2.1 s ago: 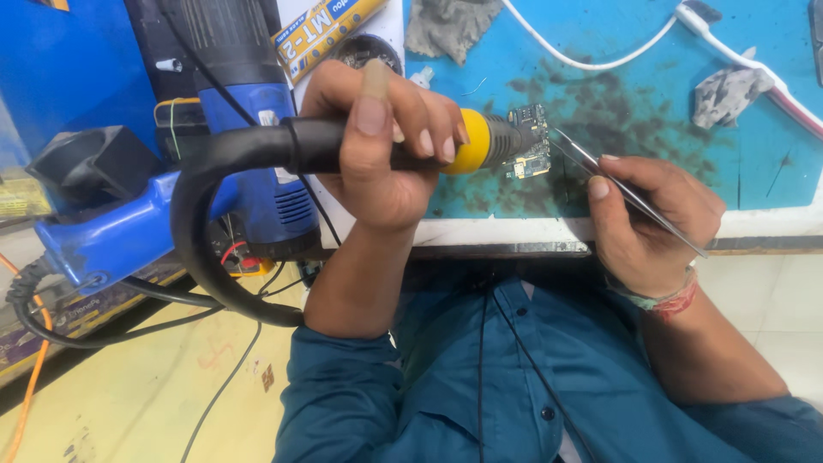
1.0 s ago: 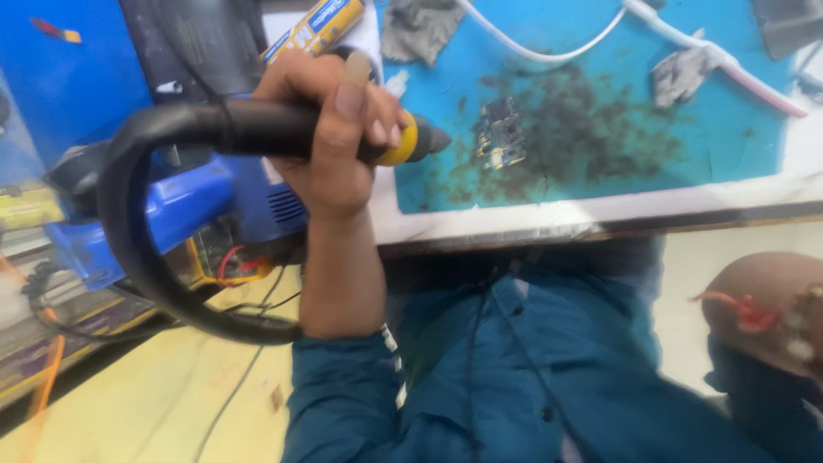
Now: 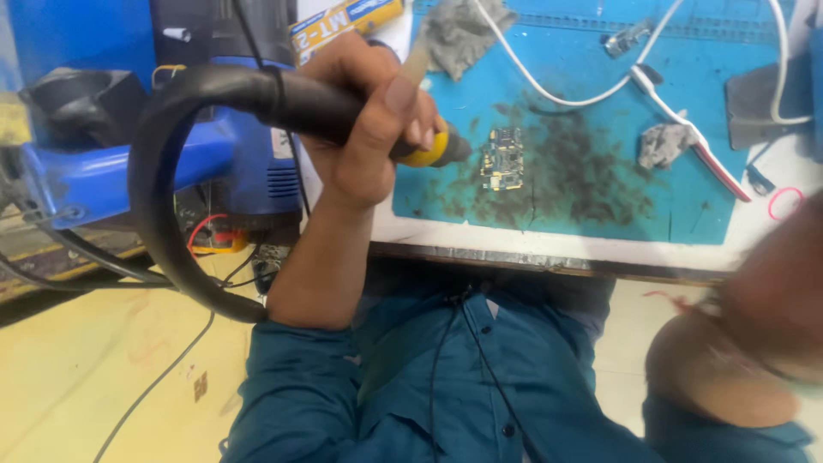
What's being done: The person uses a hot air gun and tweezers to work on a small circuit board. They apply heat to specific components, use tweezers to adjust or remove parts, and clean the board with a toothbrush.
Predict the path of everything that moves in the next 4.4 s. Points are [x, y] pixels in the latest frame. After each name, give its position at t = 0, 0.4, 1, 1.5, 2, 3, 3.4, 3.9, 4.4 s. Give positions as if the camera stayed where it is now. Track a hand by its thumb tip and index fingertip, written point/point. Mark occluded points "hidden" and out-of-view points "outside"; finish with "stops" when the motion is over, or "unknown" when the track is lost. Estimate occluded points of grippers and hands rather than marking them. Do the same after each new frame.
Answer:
black and yellow hot air wand: [363, 122] [354, 105] [371, 103] [384, 104] [385, 100] [392, 105] [392, 110] [383, 103] [388, 101]
left hand: [394, 81]/[389, 105] [380, 65]/[390, 87] [391, 60]/[390, 95] [410, 63]/[408, 92] [414, 66]/[410, 93] [417, 69]/[414, 97] [416, 71]/[412, 96] [405, 58]/[405, 83] [416, 62]/[413, 93]
right hand: outside/[796, 199] [605, 196]/[593, 163] [564, 174]/[570, 161] [562, 174]/[569, 169] [564, 173]/[572, 164] [568, 175]/[576, 167] stops

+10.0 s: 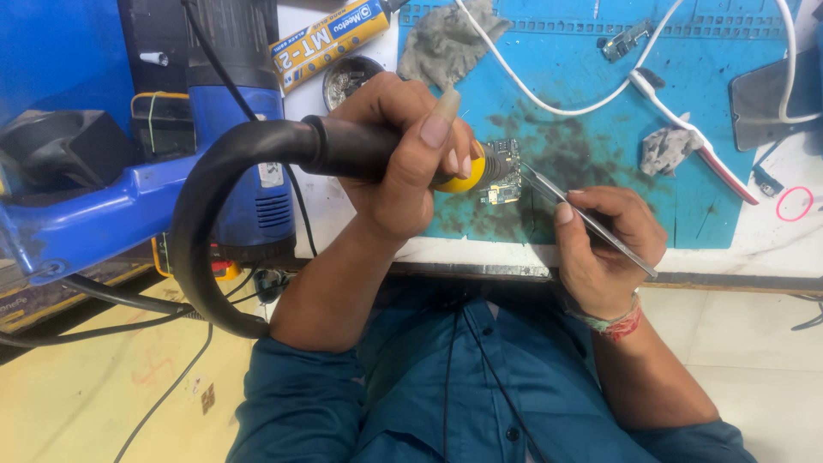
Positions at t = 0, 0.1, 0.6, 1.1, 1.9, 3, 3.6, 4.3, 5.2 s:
black and yellow hot air wand: [408, 157] [407, 156] [409, 156] [407, 157] [330, 383] outside [1, 239] [10, 198] [58, 176]
metal tweezers: [589, 220] [589, 220] [590, 219] [589, 219] [611, 214] [601, 234] [602, 231] [595, 232] [588, 231]
left hand: [435, 122]/[429, 146] [435, 122]/[429, 141] [435, 120]/[429, 149] [434, 123]/[428, 144] outside/[295, 392] outside outside/[24, 235] outside/[17, 219] [58, 316]/[156, 242]
right hand: [566, 204]/[576, 198] [566, 204]/[576, 199] [568, 204]/[578, 197] [565, 204]/[578, 198] [591, 200]/[600, 198] [578, 220]/[588, 215] [581, 220]/[588, 215] [575, 219]/[583, 217] [568, 218]/[576, 215]

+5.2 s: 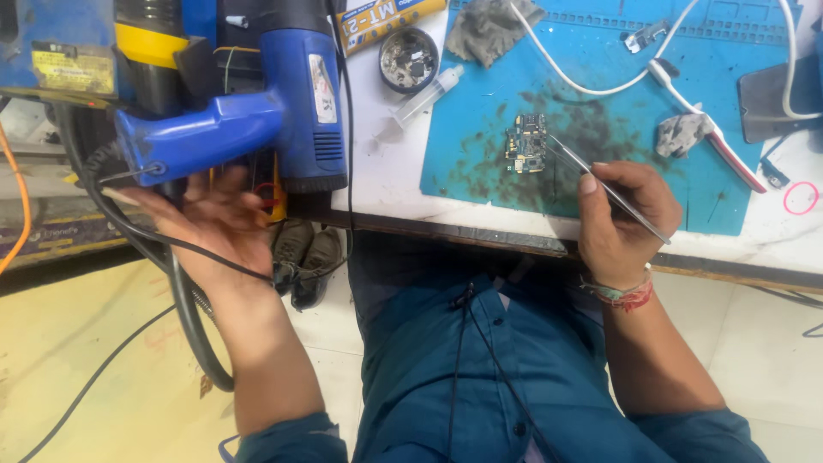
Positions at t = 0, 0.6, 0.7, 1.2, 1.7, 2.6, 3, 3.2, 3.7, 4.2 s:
blue heat gun: [296, 109] [292, 108] [287, 107] [279, 98] [290, 92] stops
left hand: [119, 194]/[209, 158] [165, 193]/[274, 211] [170, 203]/[278, 228] [201, 294]/[222, 225] [231, 199]/[184, 175] [522, 172]/[515, 91] [520, 162]/[523, 69] [517, 162]/[528, 71] stops

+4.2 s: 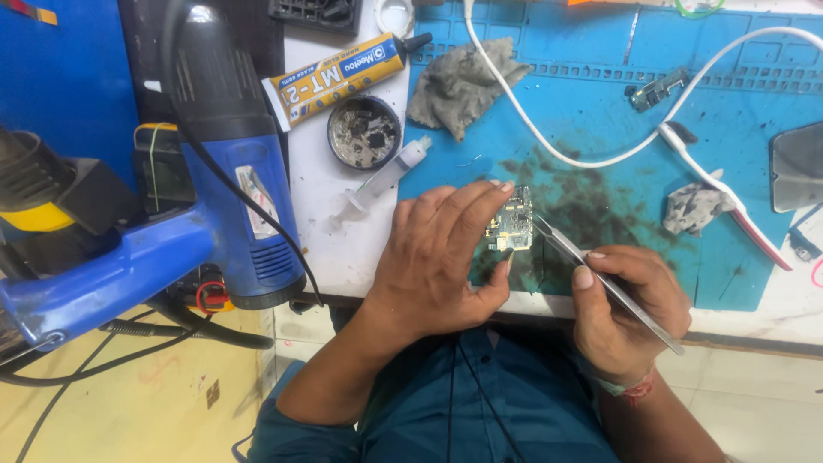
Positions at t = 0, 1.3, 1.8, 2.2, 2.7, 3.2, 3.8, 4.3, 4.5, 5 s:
metal tweezers: [610, 286] [601, 297] [641, 307] [641, 284] [637, 270] [760, 183] [758, 172] [775, 140] stops
red and white toothbrush: [724, 193] [724, 193] [724, 193] [724, 193] [724, 193] [724, 193] [716, 193] [751, 188] [738, 231] [622, 280]
left hand: [500, 267]/[506, 186] [502, 271]/[509, 193] [494, 274]/[504, 203] [502, 278]/[506, 209] [495, 270]/[496, 206] [500, 262]/[476, 210] [494, 267]/[479, 212] stops
right hand: [584, 265]/[597, 260] [581, 266]/[594, 261] [614, 261]/[625, 245] [581, 254]/[610, 226] [630, 272]/[628, 258] [718, 216]/[720, 193] [715, 223]/[726, 196] [742, 219]/[736, 198] [718, 249]/[706, 226] [583, 275]/[567, 248]

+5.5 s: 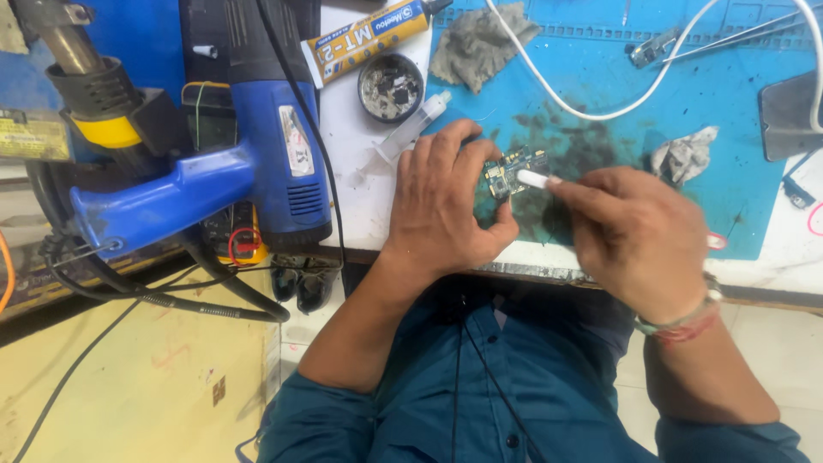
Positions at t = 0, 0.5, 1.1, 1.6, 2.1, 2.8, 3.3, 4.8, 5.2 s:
red and white toothbrush: [617, 208] [622, 216] [642, 217] [614, 206] [637, 193] [627, 200] [613, 195] [618, 223] [634, 235]
right hand: [575, 212]/[552, 191] [572, 210]/[550, 193] [594, 211]/[572, 193] [568, 209]/[553, 193] [578, 203]/[557, 189] [569, 204]/[550, 188] [563, 198]/[548, 187] [567, 212]/[554, 197] [568, 209]/[559, 196]

